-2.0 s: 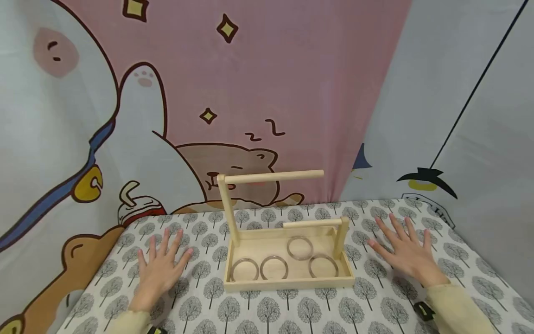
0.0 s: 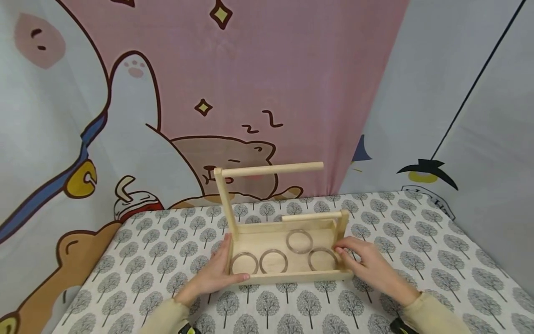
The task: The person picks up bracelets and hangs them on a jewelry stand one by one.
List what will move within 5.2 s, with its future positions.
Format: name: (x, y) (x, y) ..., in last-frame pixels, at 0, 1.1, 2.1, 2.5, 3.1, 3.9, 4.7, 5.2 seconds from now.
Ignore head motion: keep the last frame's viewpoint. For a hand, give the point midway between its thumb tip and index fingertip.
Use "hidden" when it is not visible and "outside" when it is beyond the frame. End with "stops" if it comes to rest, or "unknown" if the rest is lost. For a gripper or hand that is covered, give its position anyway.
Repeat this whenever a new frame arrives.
translucent pale pink bangle: (244, 264) (244, 264) (244, 264) (247, 263) (250, 259) (249, 257) (250, 255) (249, 252)
right hand: (340, 251) (277, 256) (249, 261) (243, 262) (246, 255) (247, 255) (247, 252) (246, 251)

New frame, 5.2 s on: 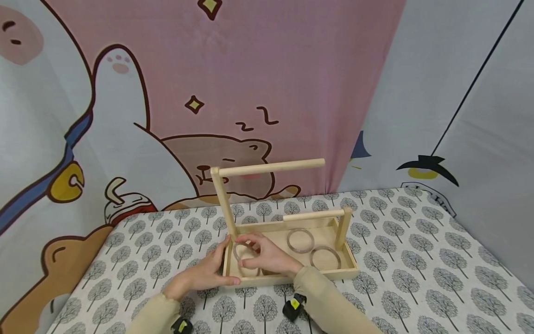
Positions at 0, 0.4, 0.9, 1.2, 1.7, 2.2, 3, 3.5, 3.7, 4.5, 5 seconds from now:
translucent pale pink bangle: (245, 255) (243, 253) (241, 247) (242, 240) (243, 232) (263, 226) (301, 220) (322, 205) (324, 201) (335, 168) (323, 163)
right hand: (243, 254) (238, 251) (236, 245) (240, 239) (243, 230) (264, 221) (302, 215) (326, 201) (328, 197) (340, 163) (327, 159)

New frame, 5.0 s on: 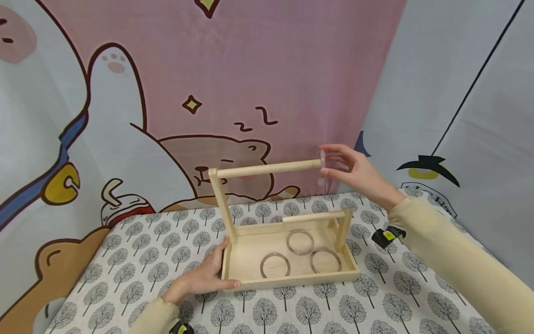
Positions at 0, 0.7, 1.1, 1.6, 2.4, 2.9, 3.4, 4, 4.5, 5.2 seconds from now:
translucent pale pink bangle: (323, 164) (303, 164) (292, 168) (283, 169) (257, 178) (249, 181) stops
right hand: (327, 159) (308, 160) (296, 165) (287, 166) (259, 175) (252, 177) (265, 177) (273, 204) (272, 229) (272, 254)

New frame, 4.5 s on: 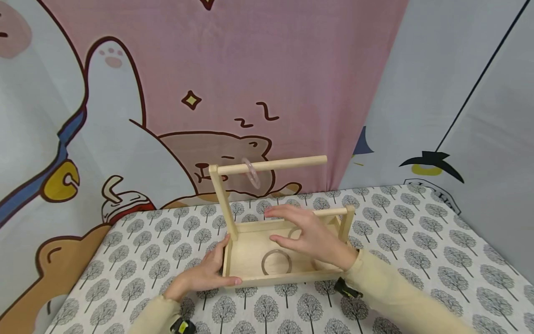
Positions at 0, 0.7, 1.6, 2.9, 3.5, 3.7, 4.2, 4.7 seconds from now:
right hand: (273, 227) (274, 251) (282, 262) (275, 262) (274, 259) (272, 258) (270, 261) (270, 263)

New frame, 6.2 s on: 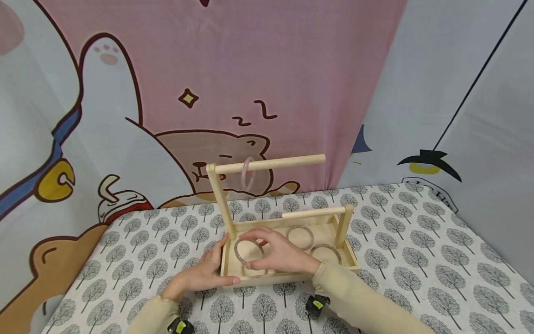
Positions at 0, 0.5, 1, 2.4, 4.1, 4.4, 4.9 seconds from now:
translucent pale pink bangle: (249, 251) (245, 249) (245, 241) (297, 201) (312, 164) (308, 163) (301, 163)
right hand: (247, 252) (244, 249) (244, 241) (302, 196) (318, 158) (313, 159) (306, 159)

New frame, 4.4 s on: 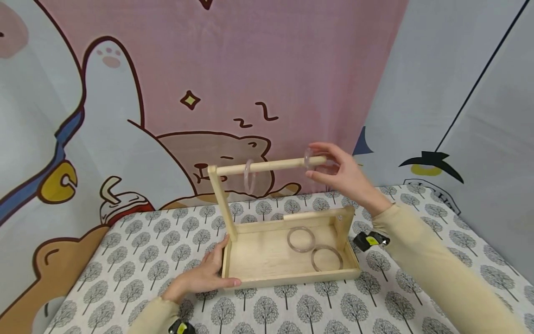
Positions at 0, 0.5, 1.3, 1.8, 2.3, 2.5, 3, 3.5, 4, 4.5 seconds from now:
translucent pale pink bangle: (310, 164) (302, 165) (283, 171) (279, 175) stops
right hand: (314, 160) (307, 160) (288, 168) (283, 171) (302, 173) (317, 177) (334, 191) (348, 211) (346, 231) (345, 240)

